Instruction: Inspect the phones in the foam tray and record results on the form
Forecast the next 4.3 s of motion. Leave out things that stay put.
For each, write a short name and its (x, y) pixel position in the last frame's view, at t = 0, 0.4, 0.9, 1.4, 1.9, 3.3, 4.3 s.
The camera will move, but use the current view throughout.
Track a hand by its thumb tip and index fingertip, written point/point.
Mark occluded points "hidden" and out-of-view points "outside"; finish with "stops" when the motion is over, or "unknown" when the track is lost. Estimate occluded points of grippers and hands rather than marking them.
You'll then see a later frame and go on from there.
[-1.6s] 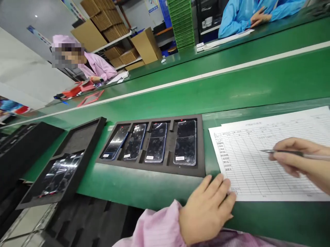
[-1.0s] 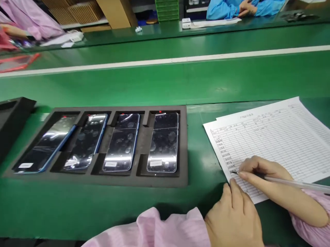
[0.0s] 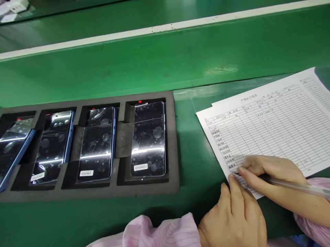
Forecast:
right hand: (239, 165)/(255, 187) (237, 165)/(259, 186) (236, 164)/(258, 185) (241, 162)/(261, 182) (240, 159)/(262, 181) (242, 167)/(261, 186) (242, 165)/(262, 182)

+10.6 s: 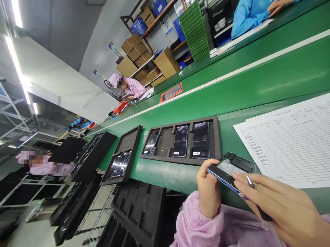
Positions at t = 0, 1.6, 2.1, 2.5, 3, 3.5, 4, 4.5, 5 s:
clear ballpoint pen with black grip: (264, 220) hidden (289, 205) (308, 208) outside (327, 208) (322, 203) (322, 190) (327, 191)
blue-edged smartphone: (233, 175) (225, 174) (233, 164) (229, 164) (228, 165) (228, 164) (227, 164) (230, 164) (232, 164)
left hand: (210, 175)/(218, 164) (202, 161)/(233, 157) (209, 158)/(231, 156) (205, 159)/(223, 150) (205, 159)/(222, 150) (206, 159)/(222, 150) (205, 160)/(221, 151) (207, 158)/(223, 150) (208, 157)/(226, 150)

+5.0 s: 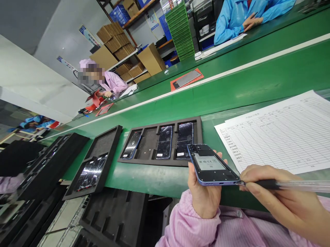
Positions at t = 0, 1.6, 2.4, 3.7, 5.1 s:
clear ballpoint pen with black grip: (286, 185) outside (273, 157) (262, 157) (257, 155)
blue-edged smartphone: (212, 165) (148, 139) (147, 142) stops
left hand: (190, 159)/(207, 151) (152, 142)/(150, 137) (276, 209)/(254, 174) (260, 189)/(258, 176) (258, 187)/(257, 178)
right hand: (248, 180)/(245, 185) (303, 154)/(294, 160) (239, 151)/(249, 161) (241, 151)/(251, 161) (240, 148)/(250, 160)

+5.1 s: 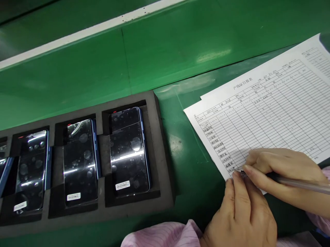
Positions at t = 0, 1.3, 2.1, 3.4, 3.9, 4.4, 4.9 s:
clear ballpoint pen with black grip: (291, 183) (292, 182) (295, 183) (296, 181) stops

